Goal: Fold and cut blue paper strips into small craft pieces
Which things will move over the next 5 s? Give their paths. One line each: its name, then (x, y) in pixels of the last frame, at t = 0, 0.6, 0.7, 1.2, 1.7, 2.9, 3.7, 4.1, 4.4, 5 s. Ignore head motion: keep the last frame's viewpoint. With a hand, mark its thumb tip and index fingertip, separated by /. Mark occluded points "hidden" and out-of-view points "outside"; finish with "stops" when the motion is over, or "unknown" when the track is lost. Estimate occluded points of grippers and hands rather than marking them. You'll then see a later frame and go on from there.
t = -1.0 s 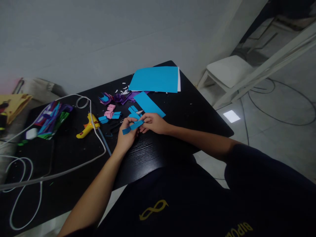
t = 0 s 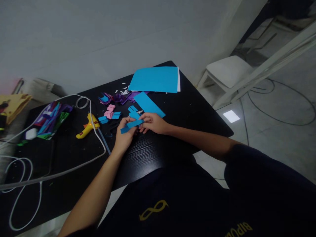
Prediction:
folded blue paper strip: (132, 125) (134, 124) (134, 123) (134, 123) (134, 122) (137, 122) (132, 121) (131, 125) (131, 125) (143, 120)
right hand: (141, 126)/(139, 122) (140, 126)/(139, 121) (140, 126)/(139, 121) (141, 128)/(138, 122) (140, 128)/(138, 121) (140, 124)/(139, 120) (139, 125)/(138, 120) (140, 127)/(138, 122) (139, 126)/(138, 121) (142, 118)/(142, 117)

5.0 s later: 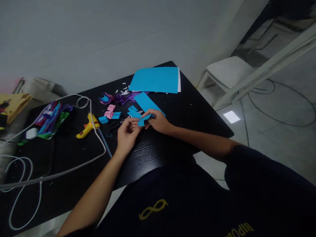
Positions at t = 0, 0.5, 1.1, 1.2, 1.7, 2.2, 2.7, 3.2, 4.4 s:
left hand: (143, 125)/(139, 121) (137, 124)/(135, 120) (138, 124)/(135, 122) (139, 124)/(136, 123) (138, 125)/(137, 124) (140, 126)/(140, 127) (139, 125)/(141, 127) (140, 125)/(140, 126) (139, 125)/(139, 129)
right hand: (143, 118)/(142, 117) (144, 119)/(139, 117) (140, 122)/(142, 115) (140, 124)/(141, 116) (139, 124)/(143, 127) (141, 124)/(145, 127) stops

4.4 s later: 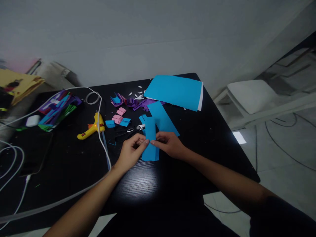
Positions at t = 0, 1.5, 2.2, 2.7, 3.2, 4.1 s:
folded blue paper strip: (151, 140) (151, 141) (153, 136) (144, 138) (150, 145) (153, 148)
left hand: (149, 141)/(147, 144) (152, 142)/(147, 147) (145, 139)/(143, 144) (149, 140)/(144, 144) (140, 141)/(144, 135) (148, 147)/(149, 145)
right hand: (151, 142)/(155, 144) (151, 140)/(155, 143) (154, 134)/(158, 139) (151, 143)/(153, 140) (153, 143)/(152, 140) (154, 144)/(153, 141)

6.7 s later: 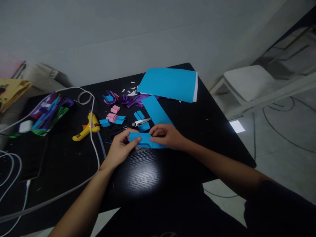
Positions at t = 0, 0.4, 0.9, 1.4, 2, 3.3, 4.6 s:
folded blue paper strip: (146, 140) (148, 142) (153, 152) (152, 150) (153, 145) (149, 143) (150, 149)
left hand: (142, 138)/(141, 136) (138, 136)/(139, 135) (140, 139)/(143, 139) (145, 139)/(142, 142) (139, 135)/(141, 138) (147, 140)/(144, 138) (142, 140)/(146, 139)
right hand: (149, 141)/(149, 136) (149, 139)/(147, 138) (146, 144)/(143, 155) (145, 148)/(148, 155) (147, 138)/(152, 147) (147, 142)/(149, 137) (147, 138)/(148, 139)

